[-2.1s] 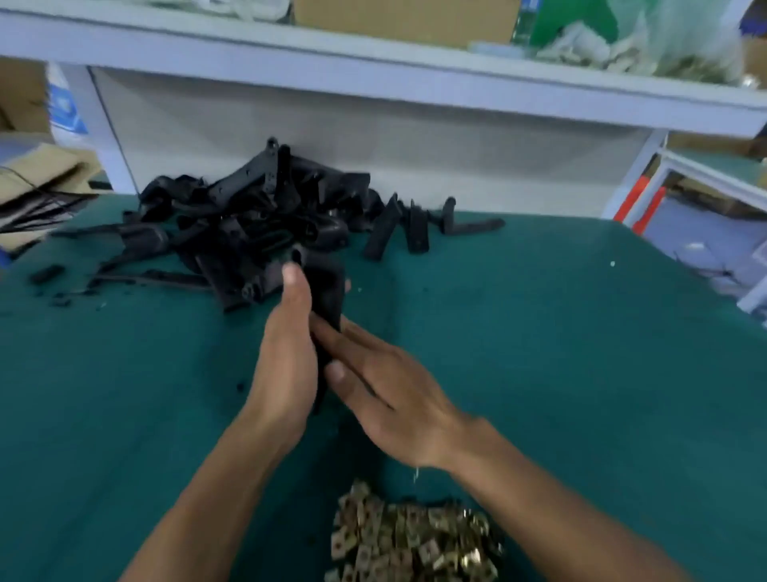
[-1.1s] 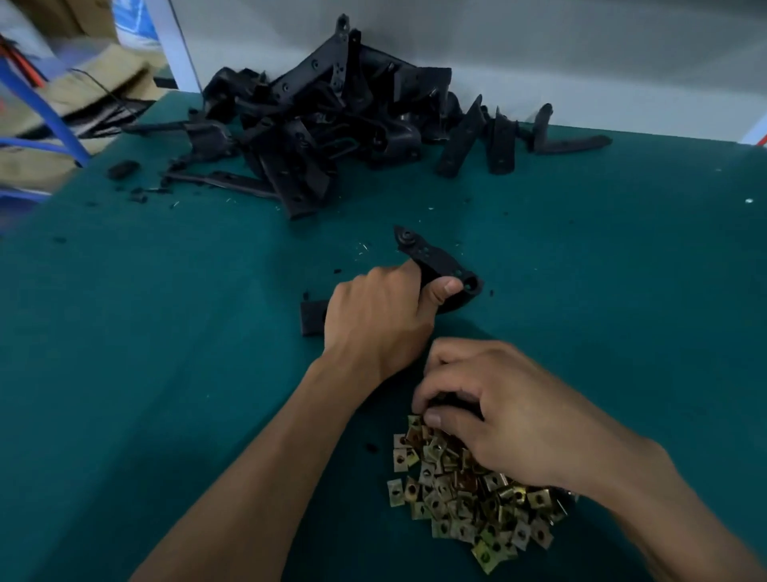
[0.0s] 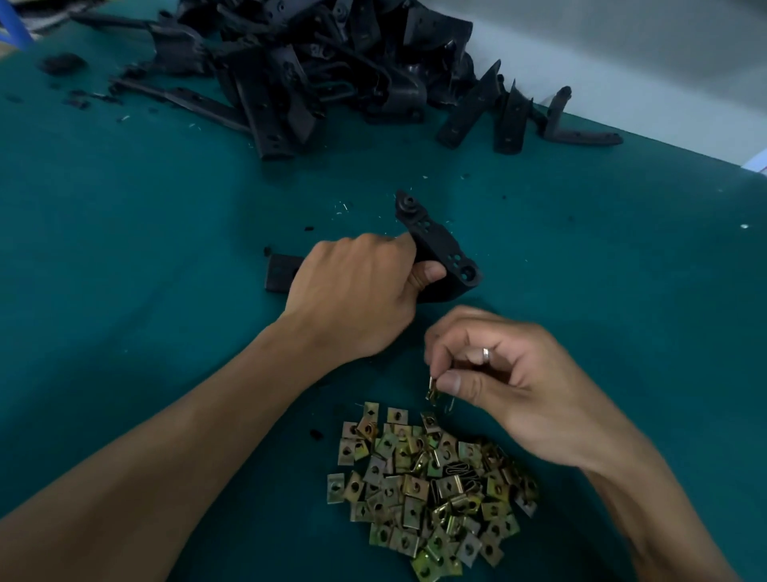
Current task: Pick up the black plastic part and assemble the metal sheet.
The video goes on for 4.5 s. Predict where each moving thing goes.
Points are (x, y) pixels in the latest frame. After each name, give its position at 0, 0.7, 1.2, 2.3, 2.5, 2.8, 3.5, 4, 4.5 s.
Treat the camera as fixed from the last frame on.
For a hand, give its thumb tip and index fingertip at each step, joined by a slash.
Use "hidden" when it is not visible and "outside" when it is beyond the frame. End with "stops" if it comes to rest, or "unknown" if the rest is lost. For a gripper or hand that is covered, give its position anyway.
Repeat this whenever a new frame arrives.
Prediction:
black plastic bracket: (415, 257) (414, 261) (422, 259) (435, 267) (436, 269) (436, 269) (437, 270) (429, 265) (430, 270)
brass-colored metal clip: (434, 386) (476, 361) (545, 288) (495, 270) (496, 272) (496, 273) (498, 273) (481, 272) (471, 284)
brass-colored metal clip: (441, 402) (446, 370) stops
left hand: (441, 258)/(404, 265) (440, 259)/(401, 264) (451, 263)/(403, 271) (469, 276)/(428, 266) (472, 279)/(429, 266) (472, 279)/(427, 269) (472, 280)/(428, 269) (455, 273)/(408, 274) (460, 276)/(407, 286)
right hand: (433, 382)/(437, 384) (493, 334)/(462, 341) (546, 291)/(528, 269) (504, 275)/(502, 258) (500, 274)/(506, 256) (497, 275)/(507, 265) (500, 278)/(510, 271) (485, 274)/(490, 276) (484, 281)/(484, 294)

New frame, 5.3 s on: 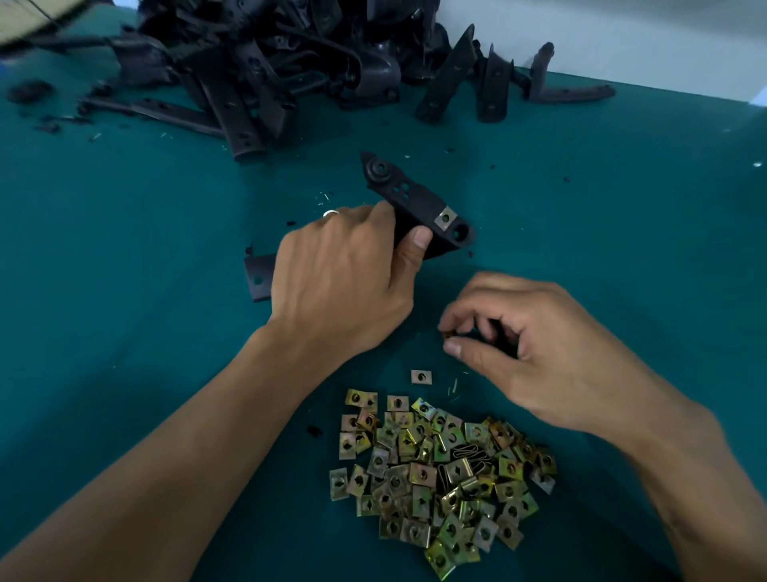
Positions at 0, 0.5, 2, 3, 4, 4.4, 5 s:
black plastic bracket: (400, 221) (430, 249) (444, 261) (451, 266) (450, 276) (463, 194) outside
brass-colored metal clip: (446, 218) (477, 261) (482, 282) (491, 297) (490, 308) (492, 160) outside
brass-colored metal clip: (446, 335) (515, 249) (528, 230) (483, 237) (463, 261) (424, 139) outside
left hand: (422, 220)/(379, 245) (453, 255)/(410, 270) (462, 268)/(417, 283) (468, 263)/(424, 291) (466, 273)/(411, 300) (443, 158)/(419, 237) outside
right hand: (446, 339)/(444, 337) (530, 242)/(523, 238) (528, 236)/(509, 224) (493, 245)/(502, 231) (472, 260)/(482, 283) (504, 243)/(505, 195) outside

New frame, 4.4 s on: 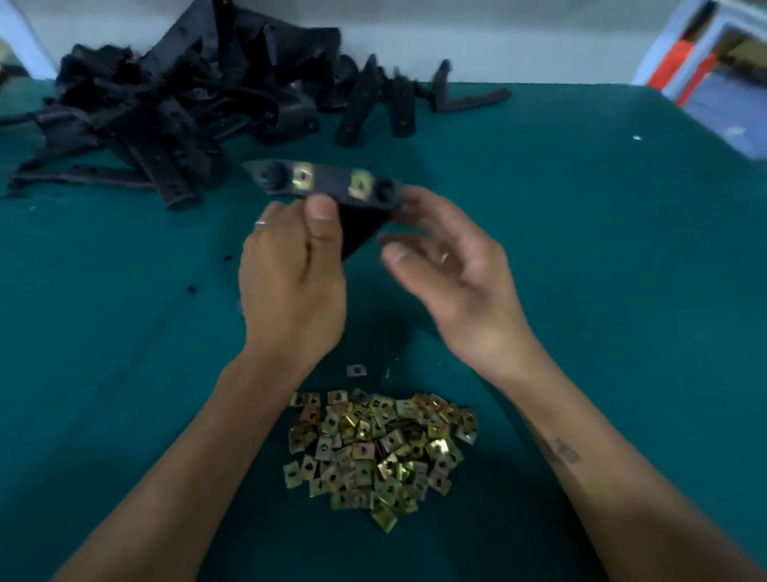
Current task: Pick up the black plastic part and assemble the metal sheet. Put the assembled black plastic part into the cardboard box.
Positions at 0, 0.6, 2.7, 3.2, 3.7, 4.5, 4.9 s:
black plastic bracket: (345, 214) outside hidden hidden hidden hidden hidden
black plastic bracket: (458, 98) hidden hidden (359, 174) (303, 238) (314, 290) (315, 292)
brass-colored metal clip: (361, 184) outside hidden hidden hidden hidden hidden
brass-colored metal clip: (303, 176) outside hidden hidden hidden hidden hidden
brass-colored metal clip: (356, 371) (356, 371) (356, 371) (356, 371) (356, 371) (381, 308) (368, 247)
left hand: (320, 189)/(319, 254) outside unknown
right hand: (392, 246)/(392, 206) outside unknown

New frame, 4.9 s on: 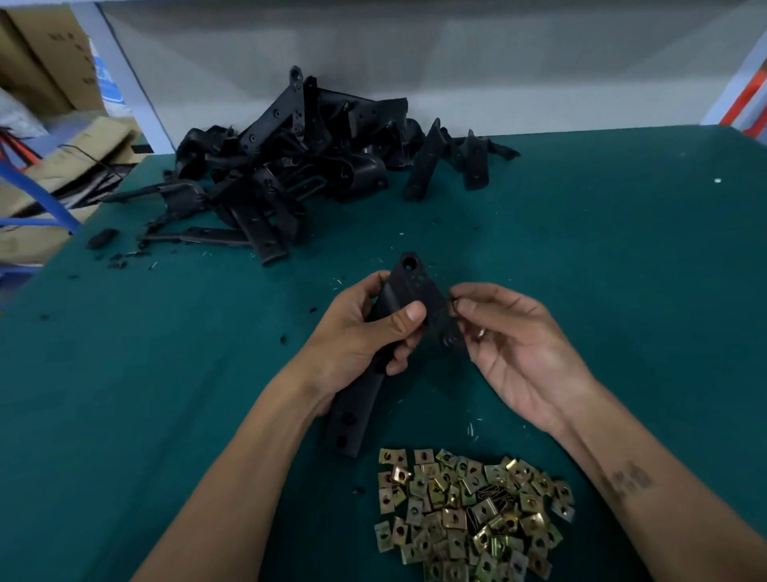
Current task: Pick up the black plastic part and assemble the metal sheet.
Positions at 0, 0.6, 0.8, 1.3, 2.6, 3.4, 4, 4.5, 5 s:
black plastic bracket: (381, 336) (387, 336) (386, 336) (387, 337) (365, 331) (373, 333) (372, 341) (395, 346) (395, 347)
brass-colored metal clip: (454, 307) (455, 312) (453, 314) (450, 316) (420, 301) (429, 306) (432, 321) (454, 339) (456, 341)
brass-colored metal clip: hidden hidden hidden (391, 456) (391, 456) (425, 387) (485, 303) (465, 285) (455, 294)
left hand: (427, 306)/(416, 300) (425, 310)/(412, 300) (421, 310)/(411, 300) (421, 308)/(413, 300) (381, 269)/(390, 285) (399, 289)/(396, 287) (407, 294)/(406, 304) (433, 308)/(425, 315) (436, 312)/(429, 314)
right hand: (460, 311)/(451, 296) (458, 317)/(465, 312) (457, 317)/(463, 317) (456, 317)/(464, 321) (380, 462)/(372, 447) (427, 393)/(410, 380) (486, 314)/(473, 298) (470, 291)/(471, 288) (452, 299)/(469, 304)

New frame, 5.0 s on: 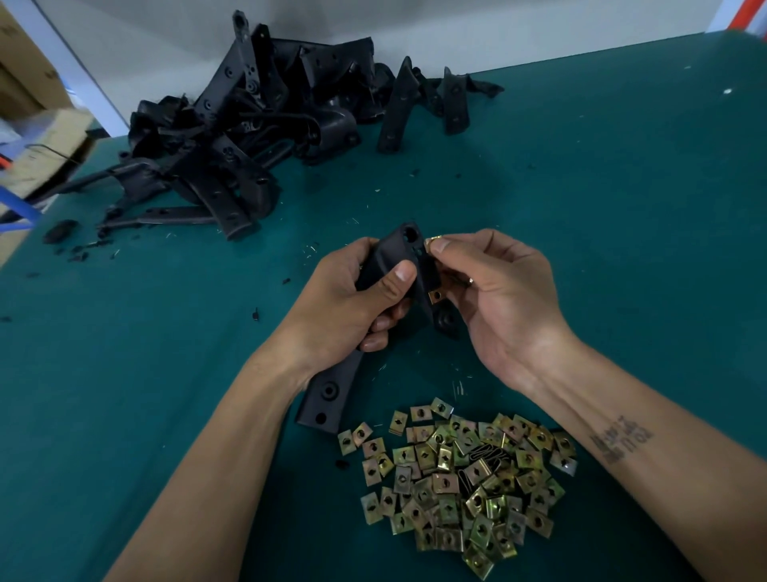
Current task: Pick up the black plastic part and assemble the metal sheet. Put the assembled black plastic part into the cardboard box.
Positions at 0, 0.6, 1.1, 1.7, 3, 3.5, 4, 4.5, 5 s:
black plastic bracket: (372, 310) (371, 308) (371, 308) (372, 306) outside outside hidden hidden hidden
black plastic bracket: (455, 102) (455, 102) (455, 102) (455, 102) (455, 102) (455, 102) (455, 102) (451, 98) (439, 127)
brass-colored metal clip: (436, 295) (436, 295) (438, 295) (438, 294) outside hidden hidden hidden hidden
brass-colored metal clip: (431, 244) (431, 242) (431, 245) (418, 247) outside hidden hidden hidden hidden
left hand: (411, 266)/(407, 271) (411, 264)/(404, 270) (412, 263)/(403, 274) (407, 260)/(406, 267) outside outside (325, 234)/(350, 258) (366, 228)/(376, 260) (358, 213)/(376, 220)
right hand: (429, 250)/(446, 252) (428, 250)/(443, 254) (428, 252)/(447, 261) (463, 222)/(431, 256) outside outside (684, 231)/(671, 222) (456, 119)/(464, 125) (459, 187)/(456, 187)

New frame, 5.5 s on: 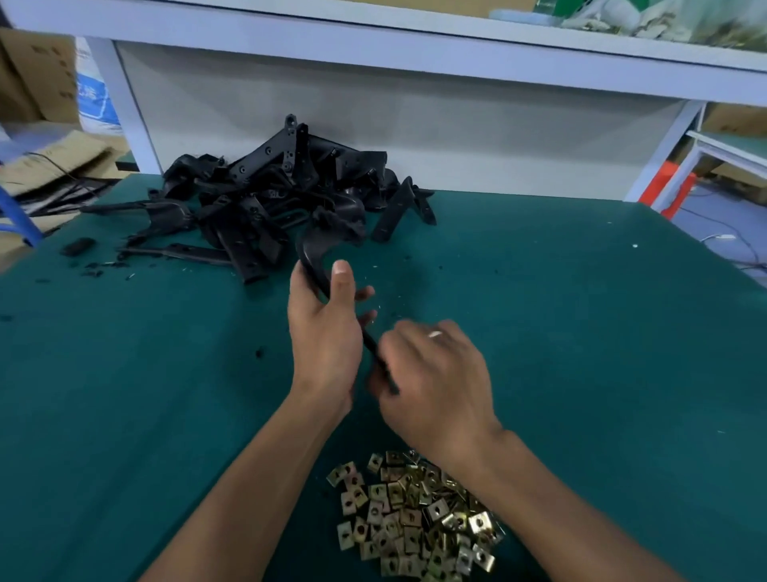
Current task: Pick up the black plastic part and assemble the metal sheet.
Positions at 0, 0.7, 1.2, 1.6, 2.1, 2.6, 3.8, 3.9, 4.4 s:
black plastic bracket: (330, 274) (279, 256) (295, 272) (354, 320) (395, 345) stops
brass-colored metal clip: hidden (410, 455) (405, 438) (435, 351) (446, 342) (433, 337) (436, 343) (441, 344) (435, 349)
left hand: (338, 261)/(347, 262) (277, 256)/(279, 295) (291, 274)/(296, 296) (376, 313)/(340, 341) (419, 350)/(375, 372) (417, 347)/(376, 365) (424, 353)/(380, 352) stops
right hand: (384, 362)/(393, 366) (405, 438)/(392, 432) (406, 438)/(408, 428) (439, 360)/(445, 352) (451, 340)/(446, 341) (431, 339)/(434, 330) (435, 335)/(438, 331) (444, 331)/(447, 328) (435, 335)/(442, 333)

